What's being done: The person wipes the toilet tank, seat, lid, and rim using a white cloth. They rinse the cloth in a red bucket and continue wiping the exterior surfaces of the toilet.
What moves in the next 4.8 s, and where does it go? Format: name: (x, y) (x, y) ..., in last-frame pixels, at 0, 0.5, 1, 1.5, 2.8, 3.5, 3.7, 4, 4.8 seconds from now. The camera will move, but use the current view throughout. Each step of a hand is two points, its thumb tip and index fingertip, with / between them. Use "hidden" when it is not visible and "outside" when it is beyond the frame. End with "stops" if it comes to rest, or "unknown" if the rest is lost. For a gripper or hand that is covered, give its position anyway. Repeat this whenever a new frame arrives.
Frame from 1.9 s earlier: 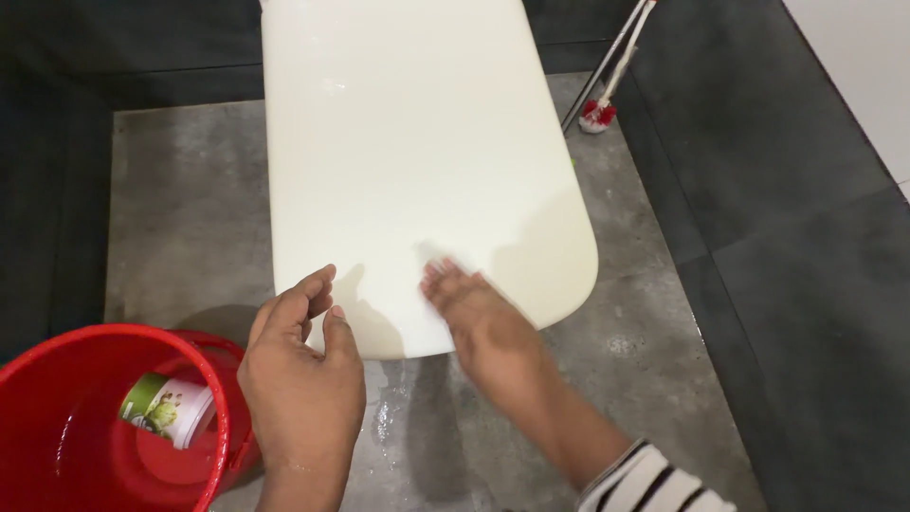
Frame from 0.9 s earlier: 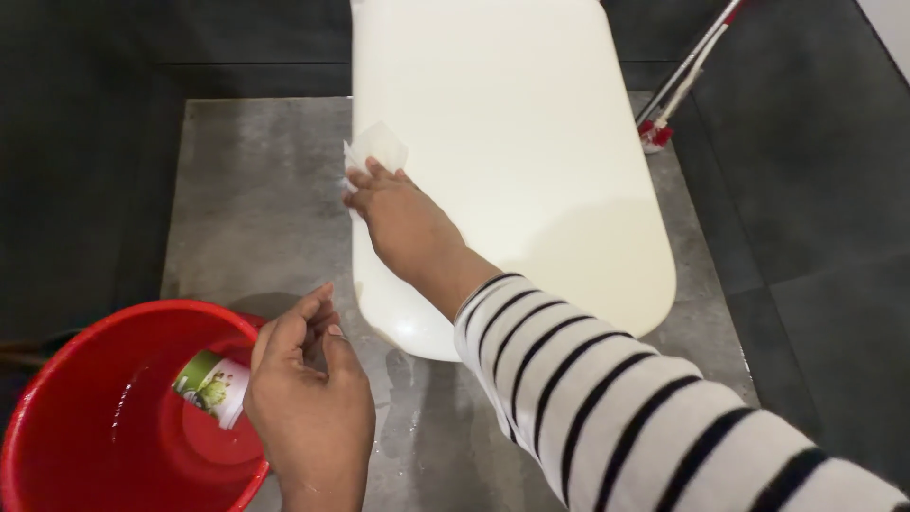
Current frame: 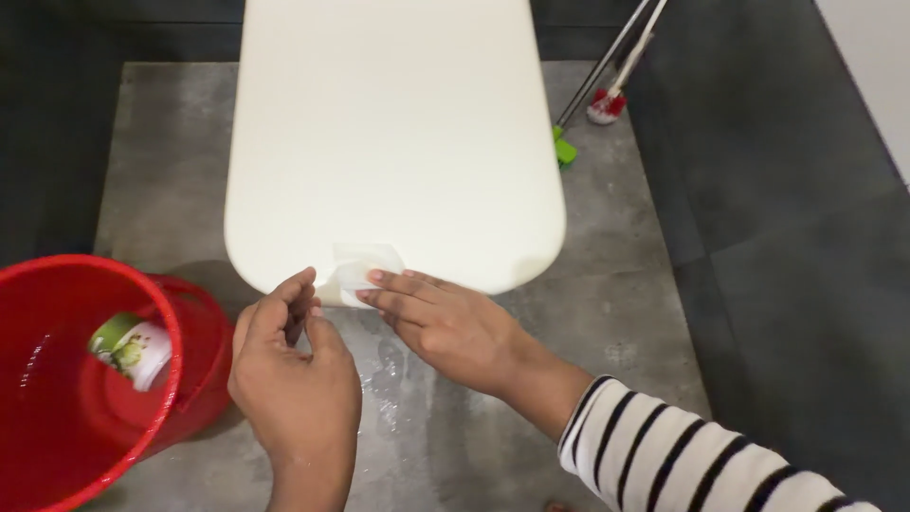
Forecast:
white wiping tissue: (364, 270) (523, 272) (568, 55) (498, 19) (551, 289) (254, 29) (228, 41) (268, 41) (260, 209)
left hand: (312, 314)/(307, 277) (396, 289)/(390, 252) (439, 151)/(447, 124) (448, 49)/(459, 21) (433, 298)/(442, 263) (176, 152)/(179, 111) (151, 133)/(159, 97) (127, 127)/(138, 97) (146, 198)/(152, 159)
right hand: (402, 324)/(371, 301) (559, 314)/(537, 295) (553, 69)/(572, 32) (479, 52)/(478, 28) (519, 297)/(532, 286) (252, 60)/(252, 30) (242, 58)/(243, 46) (284, 64)/(271, 52) (248, 281)/(253, 267)

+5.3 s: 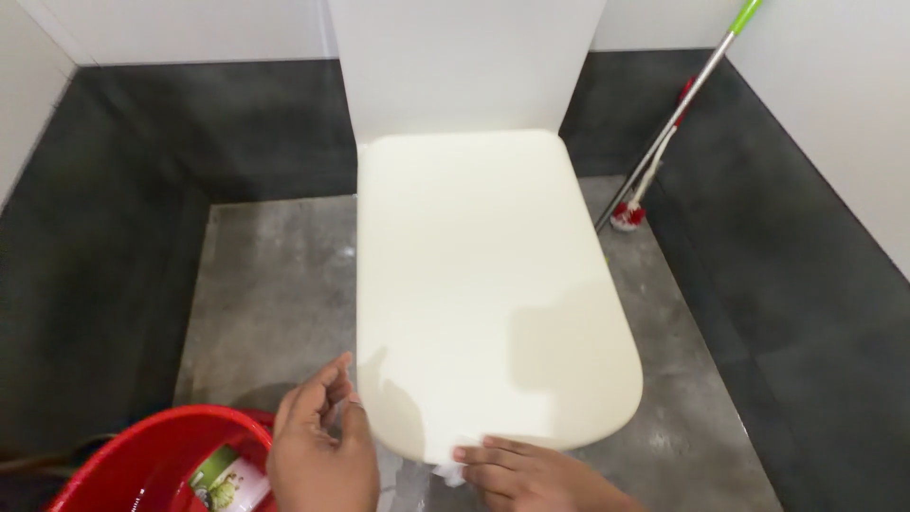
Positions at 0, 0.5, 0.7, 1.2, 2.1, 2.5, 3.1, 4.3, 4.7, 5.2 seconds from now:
white wiping tissue: (454, 465) (540, 103) outside outside outside outside outside outside outside outside
left hand: (350, 397)/(341, 359) (347, 226)/(338, 189) (343, 85)/(338, 47) (334, 77)/(328, 47) outside outside outside (319, 5)/outside (323, 4)/outside outside
right hand: (497, 499)/(488, 487) (562, 93)/(554, 101) outside outside outside outside outside outside outside outside

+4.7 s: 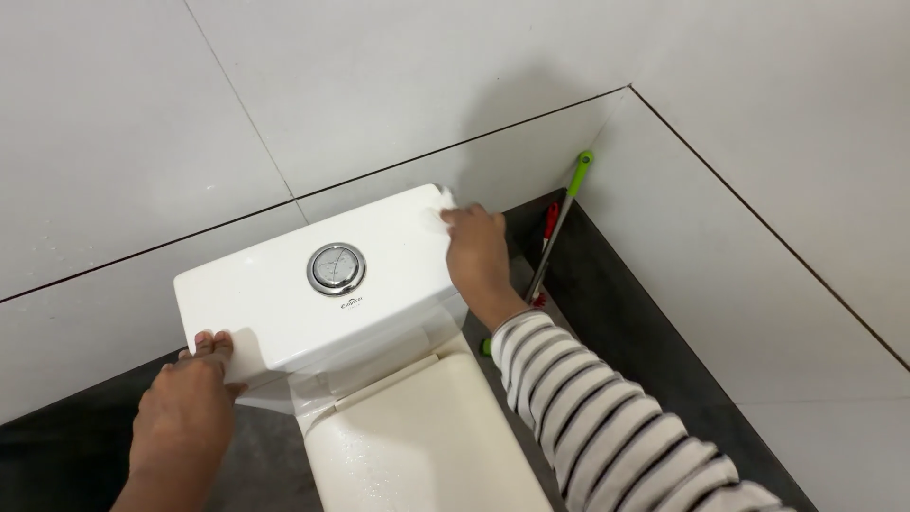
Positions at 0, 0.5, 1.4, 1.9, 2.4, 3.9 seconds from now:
white wiping tissue: (442, 209) (310, 299) (369, 271) (335, 287) (477, 277) hidden
left hand: (232, 384)/(221, 342) (235, 389)/(224, 339) (228, 433)/(213, 416) (294, 418)/(278, 396) (283, 465)/(268, 442) unknown
right hand: (455, 233)/(440, 218) (323, 323)/(312, 301) (387, 295)/(369, 288) (368, 314)/(343, 305) (484, 283)/(482, 271) unknown

